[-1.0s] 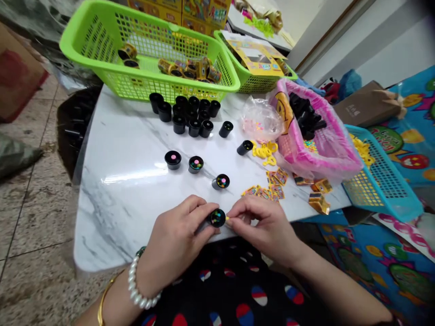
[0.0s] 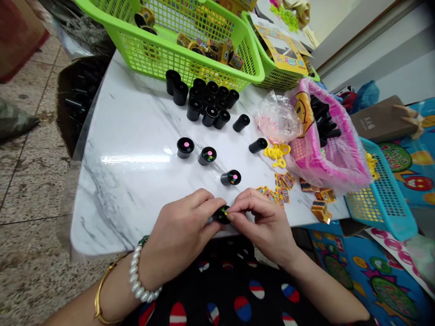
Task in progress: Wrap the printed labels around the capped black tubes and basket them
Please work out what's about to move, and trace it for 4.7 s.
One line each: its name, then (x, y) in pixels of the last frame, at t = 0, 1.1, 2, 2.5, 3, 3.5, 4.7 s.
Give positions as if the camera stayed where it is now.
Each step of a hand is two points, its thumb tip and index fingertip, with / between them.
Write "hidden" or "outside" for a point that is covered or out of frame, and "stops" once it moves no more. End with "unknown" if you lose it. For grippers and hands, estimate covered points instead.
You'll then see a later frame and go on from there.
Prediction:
black plastic tube: (222, 215) (223, 211) (225, 210) (232, 213) (230, 209) (235, 211) (226, 213)
small yellow plug: (226, 213) hidden hidden (242, 210) (235, 207) (242, 209) (230, 212)
left hand: (216, 221)/(226, 211) (220, 218)/(225, 204) (222, 216)/(232, 200) (228, 220)/(238, 198) (226, 217)/(237, 198) (227, 219)/(241, 200) (220, 216)/(231, 204)
right hand: (230, 215)/(230, 218) (248, 217)/(238, 215) (242, 211)/(227, 197) (244, 206)/(227, 205) (238, 203)/(223, 202) (236, 211)/(232, 206) (226, 209)/(234, 206)

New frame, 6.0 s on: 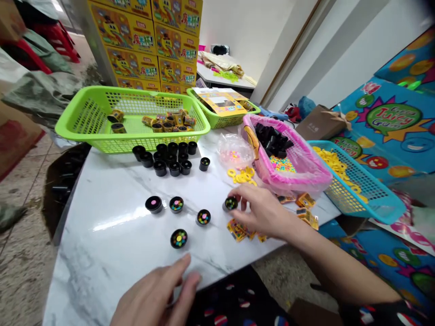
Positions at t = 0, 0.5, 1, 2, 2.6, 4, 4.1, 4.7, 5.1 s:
black plastic tube: (231, 203) (216, 263) (206, 263) (210, 262) (209, 266) (211, 266) (212, 266) (218, 259) (217, 255)
small pink plug: hidden hidden hidden (220, 259) (211, 268) hidden hidden hidden hidden
right hand: (234, 212)/(228, 203) (221, 270)/(214, 261) (242, 151)/(238, 152) (213, 275)/(220, 264) (211, 268)/(212, 269) (225, 271)/(216, 257) (225, 265)/(215, 249) (223, 255)/(209, 249) (229, 252)/(215, 237)

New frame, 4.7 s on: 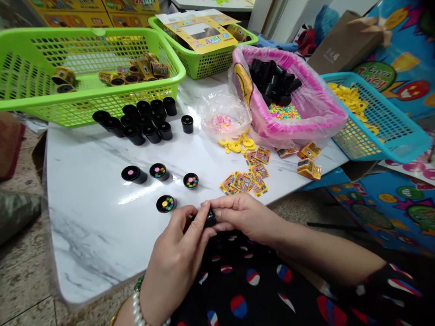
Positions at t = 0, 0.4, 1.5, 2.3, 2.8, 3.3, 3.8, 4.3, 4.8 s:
black plastic tube: (207, 218) (207, 213) (214, 210) (215, 205) (215, 203) (213, 203) (205, 212) (201, 217) (200, 206)
small pink plug: hidden hidden hidden hidden hidden (224, 202) (228, 199) (231, 195) (238, 204)
bunch of small colorful beads: hidden hidden (215, 213) (227, 204) (225, 203) (225, 200) (219, 207) (226, 198) (232, 207)
left hand: (205, 230)/(208, 205) (198, 224)/(206, 201) (200, 224)/(214, 198) (198, 217)/(216, 193) (190, 220)/(217, 193) (199, 214)/(211, 193) (193, 222)/(200, 205) (195, 225)/(198, 207) (209, 228)/(211, 209)
right hand: (208, 215)/(195, 211) (215, 211)/(199, 200) (219, 210)/(204, 202) (222, 206)/(204, 197) (221, 209)/(200, 195) (219, 201)/(199, 195) (217, 201)/(207, 201) (233, 185)/(218, 191) (249, 182)/(222, 201)

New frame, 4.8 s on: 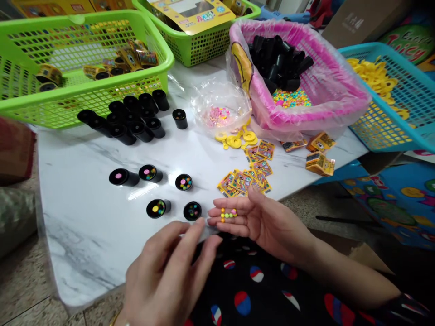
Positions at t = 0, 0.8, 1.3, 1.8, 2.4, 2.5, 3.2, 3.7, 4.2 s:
black plastic tube: (192, 212) (192, 212) (192, 212) (193, 212) (212, 210) (213, 211) (212, 206) (190, 216) (195, 211)
small pink plug: (234, 211) (233, 227) (170, 239) hidden hidden hidden hidden hidden hidden
bunch of small colorful beads: (227, 215) (238, 228) (224, 208) (218, 210) (229, 209) (229, 209) (206, 213) (191, 215) (194, 211)
left hand: (203, 236)/(202, 217) (222, 232)/(229, 225) (182, 238)/(185, 216) (195, 222)/(190, 198) (208, 221)/(214, 202) (210, 221)/(215, 202) (220, 215)/(209, 196) (197, 222)/(195, 204) (199, 220)/(195, 196)
right hand: (246, 186)/(216, 207) (243, 196)/(215, 219) (221, 208)/(218, 203) (222, 210)/(210, 204) (232, 208)/(219, 202) (231, 209)/(217, 202) (222, 209)/(210, 226) (203, 224)/(177, 214) (219, 230)/(211, 229)

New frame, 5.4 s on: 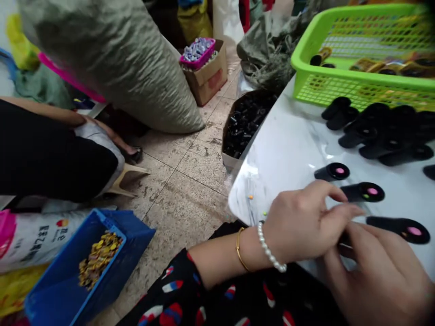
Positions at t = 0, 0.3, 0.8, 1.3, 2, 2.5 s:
black plastic tube: hidden hidden hidden (334, 263) outside hidden
small yellow plug: hidden hidden hidden (342, 267) outside hidden
left hand: (360, 210)/(348, 206) (370, 219)/(374, 222) unknown

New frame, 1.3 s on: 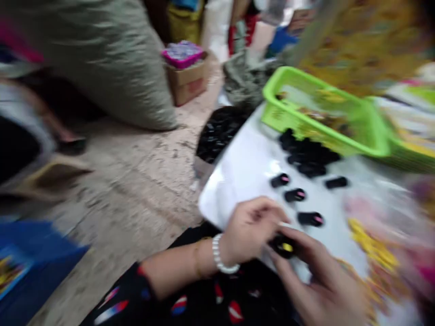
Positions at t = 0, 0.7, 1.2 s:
black plastic tube: (283, 245) (375, 260) outside
small yellow plug: (287, 247) (386, 265) outside
left hand: (292, 212)/(292, 227) (289, 203)/(280, 209) (278, 178)/(290, 197)
right hand: (277, 248)/(278, 230) (394, 271)/(415, 249) outside

